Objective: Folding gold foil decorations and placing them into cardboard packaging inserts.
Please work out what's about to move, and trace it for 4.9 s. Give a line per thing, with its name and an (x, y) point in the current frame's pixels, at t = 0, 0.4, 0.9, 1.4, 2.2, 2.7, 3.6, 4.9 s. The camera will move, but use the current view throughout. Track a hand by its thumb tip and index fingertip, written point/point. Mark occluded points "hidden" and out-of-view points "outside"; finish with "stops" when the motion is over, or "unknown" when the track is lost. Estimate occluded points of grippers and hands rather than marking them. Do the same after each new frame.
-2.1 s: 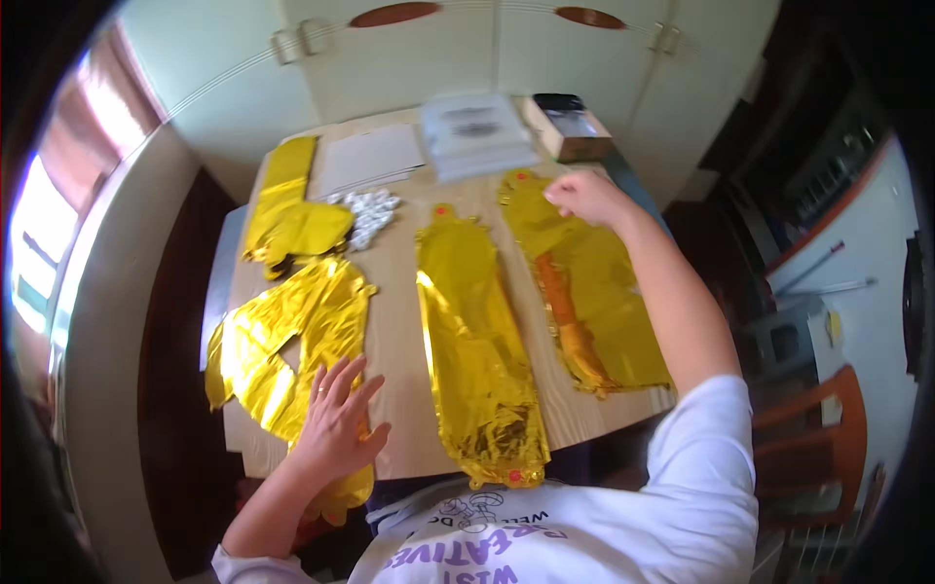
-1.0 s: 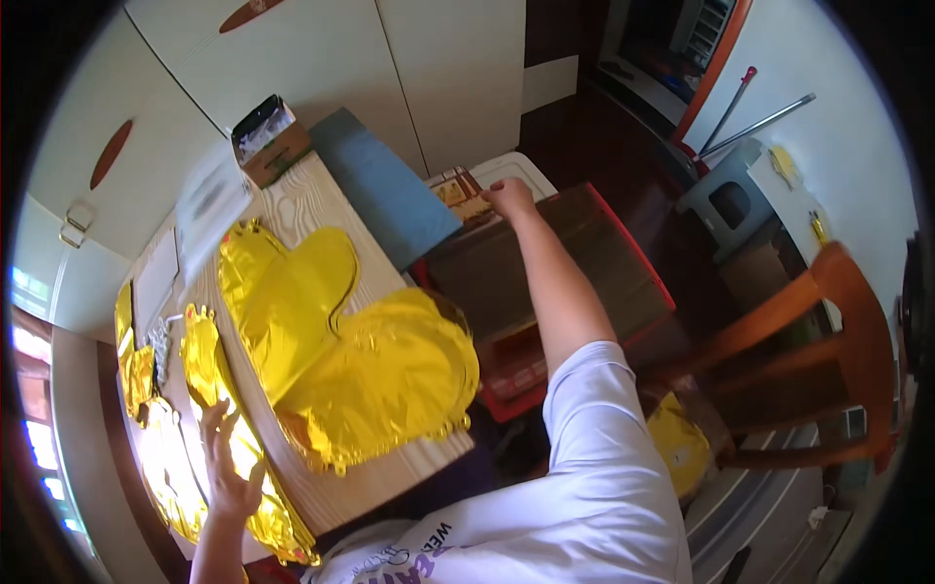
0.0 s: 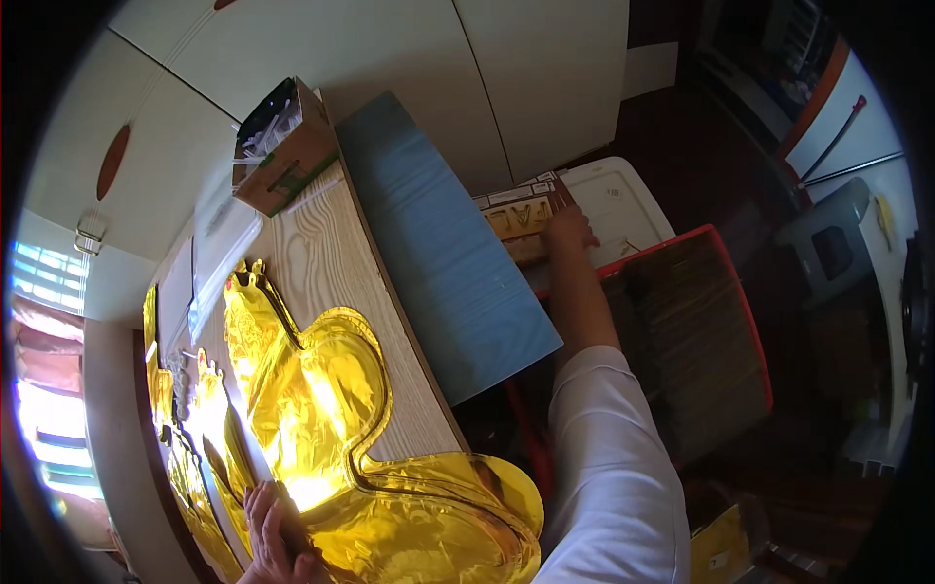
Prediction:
left hand: (311, 556)/(281, 497) (311, 557)/(283, 499) (309, 552)/(282, 495) (313, 552)/(285, 502) (294, 547)/(284, 541) (195, 489)/(200, 478) outside/(186, 577) outside
right hand: (556, 221)/(580, 215) (557, 228)/(589, 219) (547, 233)/(557, 230) (563, 193)/(568, 191) outside outside outside outside

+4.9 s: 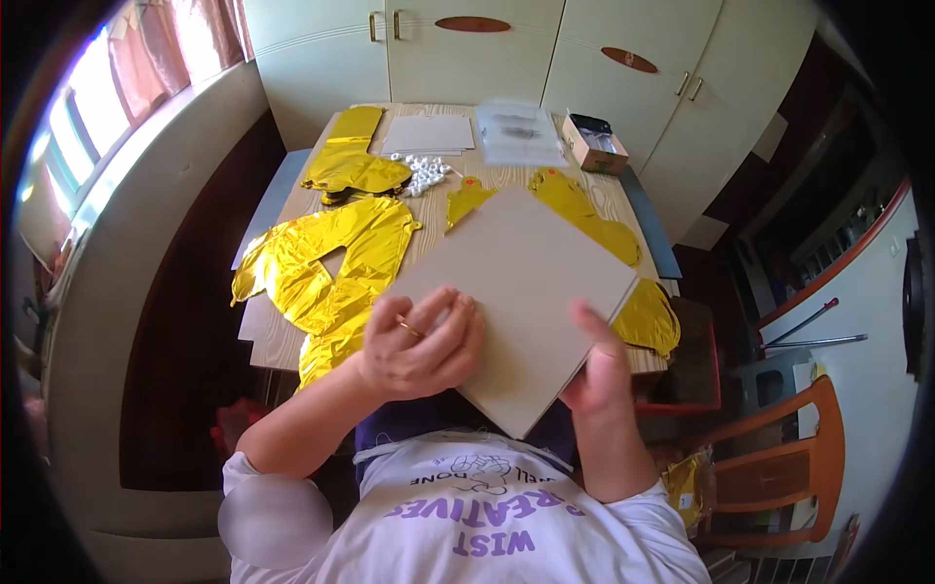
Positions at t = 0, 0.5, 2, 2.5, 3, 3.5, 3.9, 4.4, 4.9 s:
stack of printed cardboard inserts: (514, 304) (488, 312) (523, 368) (524, 355) (521, 351) (529, 343) (538, 339) (530, 345) (525, 349)
left hand: (453, 323)/(467, 314) (439, 347)/(440, 310) (443, 376)/(443, 360) (435, 355)/(435, 347) (440, 333)/(445, 336) (448, 326)/(453, 331) (434, 305)/(443, 308) (455, 329)/(458, 334) (455, 334)/(461, 333)
right hand: (581, 304)/(556, 278) (522, 350)/(528, 300) (549, 405)/(562, 368) (541, 413)/(564, 372) (545, 392)/(560, 354) (545, 388)/(562, 357) (557, 378)/(566, 338) (556, 387)/(566, 344) (556, 384)/(559, 346)

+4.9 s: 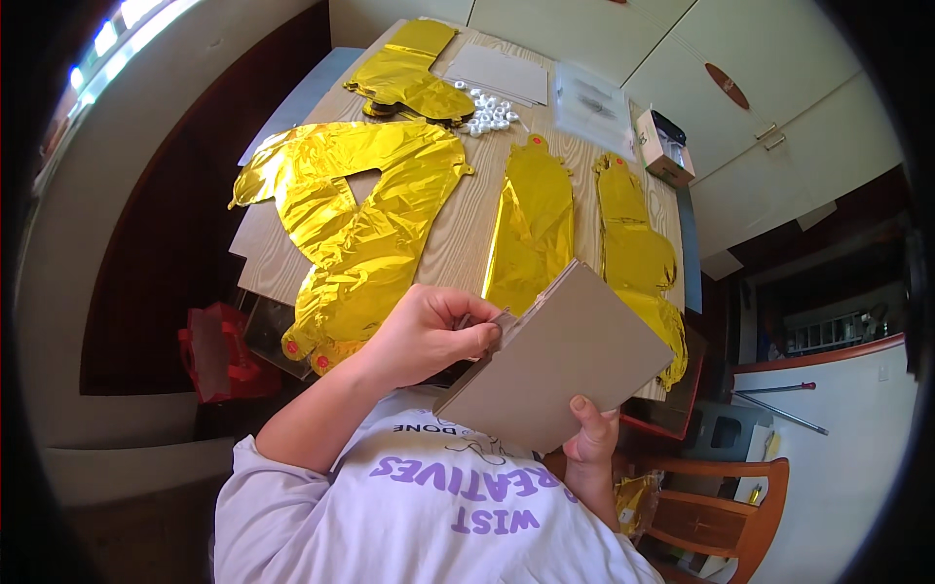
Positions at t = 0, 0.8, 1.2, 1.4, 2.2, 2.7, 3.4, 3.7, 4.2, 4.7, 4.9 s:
stack of printed cardboard inserts: (561, 359) (522, 368) (539, 359) (547, 357) (554, 358) (557, 340) (523, 361) (549, 395) (552, 393) (549, 392) (545, 395)
left hand: (498, 327)/(501, 325) (427, 353)/(427, 342) (241, 329)/(234, 325) (241, 299)/(233, 290) (457, 332)/(454, 330) (215, 310)/(217, 329) (383, 366)/(403, 336) (507, 421)/(526, 405) (503, 391)/(519, 372) (502, 387)/(511, 370) (487, 381)/(490, 370)
right hand: (577, 401)/(588, 358) (550, 405)/(553, 366) (570, 392)/(563, 352) (571, 398)/(573, 356) (547, 416)/(574, 386) (580, 380)/(579, 347) (552, 396)/(538, 357) (567, 412)/(542, 377) (574, 421)/(551, 377) (575, 432)/(564, 381) (574, 439)/(564, 394)

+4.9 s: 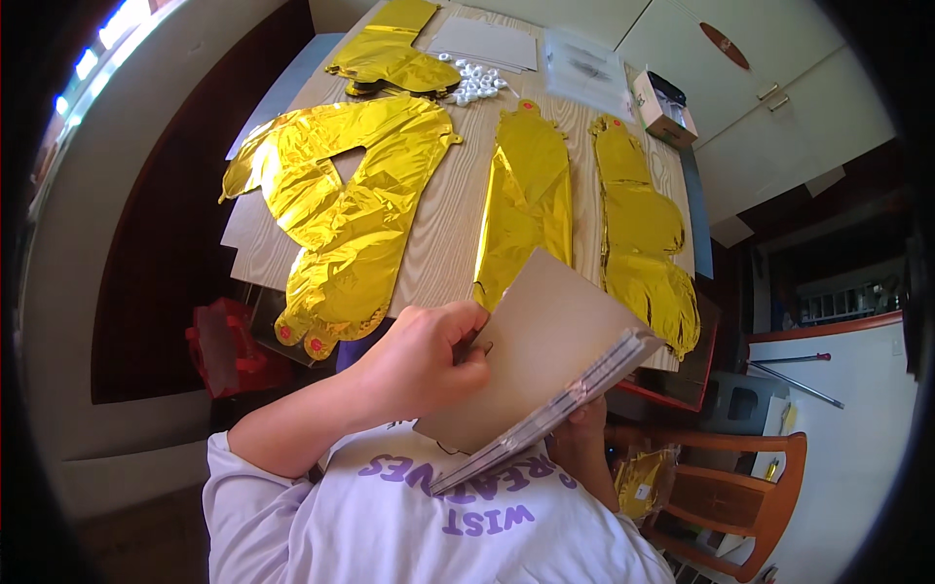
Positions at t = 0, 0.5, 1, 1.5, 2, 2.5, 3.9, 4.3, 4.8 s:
stack of printed cardboard inserts: (544, 368) (547, 372) (547, 367) (552, 372) (548, 381) (555, 401) (551, 373) (545, 368) (554, 366)
left hand: (477, 355)/(481, 343) (483, 357)/(489, 340) (487, 352)/(481, 339) (497, 374)/(507, 363) (494, 385)/(508, 373) (433, 343)/(430, 338) (498, 367)/(510, 356) (492, 364)/(495, 351) (493, 371)/(489, 353)

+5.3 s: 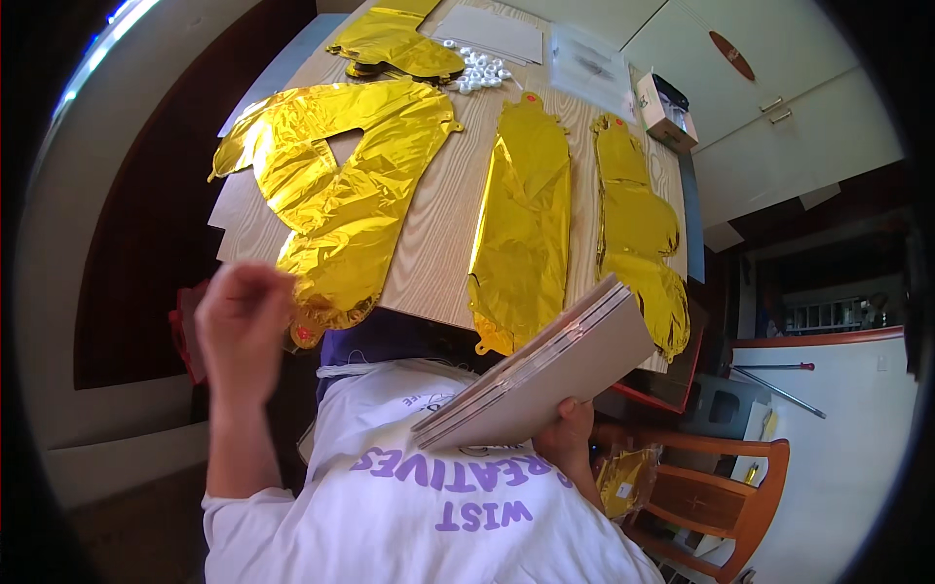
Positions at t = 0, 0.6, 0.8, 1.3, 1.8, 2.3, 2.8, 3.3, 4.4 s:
stack of printed cardboard inserts: (544, 371) (544, 376) (548, 382) (560, 365) (600, 310) (652, 290) (655, 306) (621, 287) (622, 324)
single cardboard insert: hidden hidden hidden (537, 342) (611, 213) (497, 9) (480, 46) (490, 32) (490, 32)
left hand: (288, 292)/(280, 284) (490, 399)/(498, 375) (497, 389)/(506, 374) (467, 405)/(478, 386) (569, 251)/(585, 226) outside (456, 23)/(441, 4) (443, 47)/(432, 38) (449, 42)/(449, 34)
right hand: (566, 405)/(560, 359) (565, 404)/(548, 356) (570, 407)/(553, 361) (573, 399)/(561, 353) (619, 344)/(598, 301) (653, 315)/(635, 293) (651, 329)/(635, 311) (637, 318)/(615, 291) (634, 353)/(620, 322)

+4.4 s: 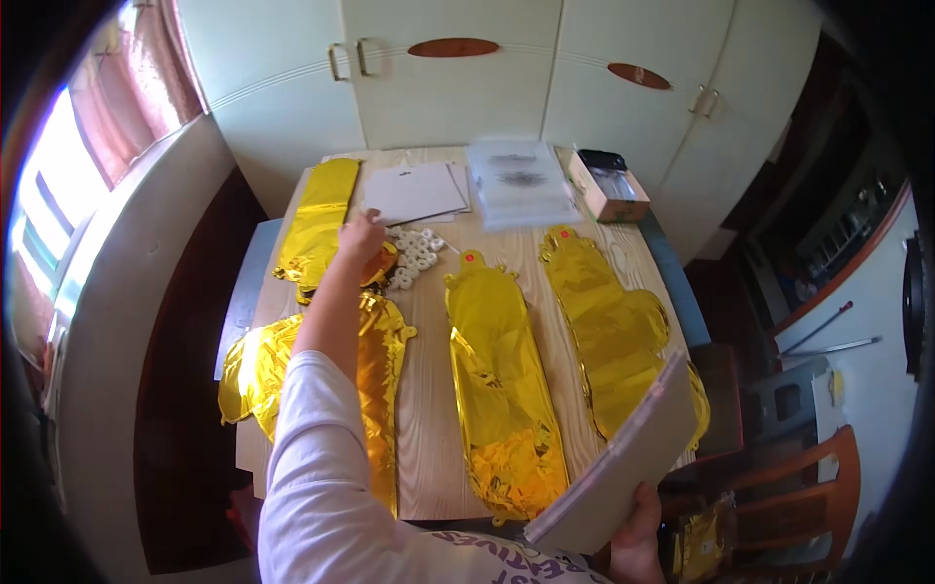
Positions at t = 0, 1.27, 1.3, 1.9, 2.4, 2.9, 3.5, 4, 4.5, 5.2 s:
stack of printed cardboard inserts: (622, 458) (559, 548) (556, 550) (565, 546) (571, 546) (574, 544) (564, 555) (551, 560) (570, 558) (565, 534)
left hand: (378, 222)/(375, 211) (509, 575)/(522, 560) (506, 577)/(519, 560) (500, 565)/(495, 556) (502, 561)/(493, 554) (506, 572)/(497, 559) outside/(527, 565) outside/(512, 570) (467, 570)/(467, 559) outside/(486, 563)
right hand: (639, 484)/(622, 455) (600, 554)/(580, 513) (598, 555)/(580, 514) (598, 574)/(592, 539) (597, 569)/(597, 527) (599, 568)/(601, 519) (595, 562)/(583, 522) (585, 565)/(566, 524) (593, 556)/(581, 543) (596, 544)/(569, 518)

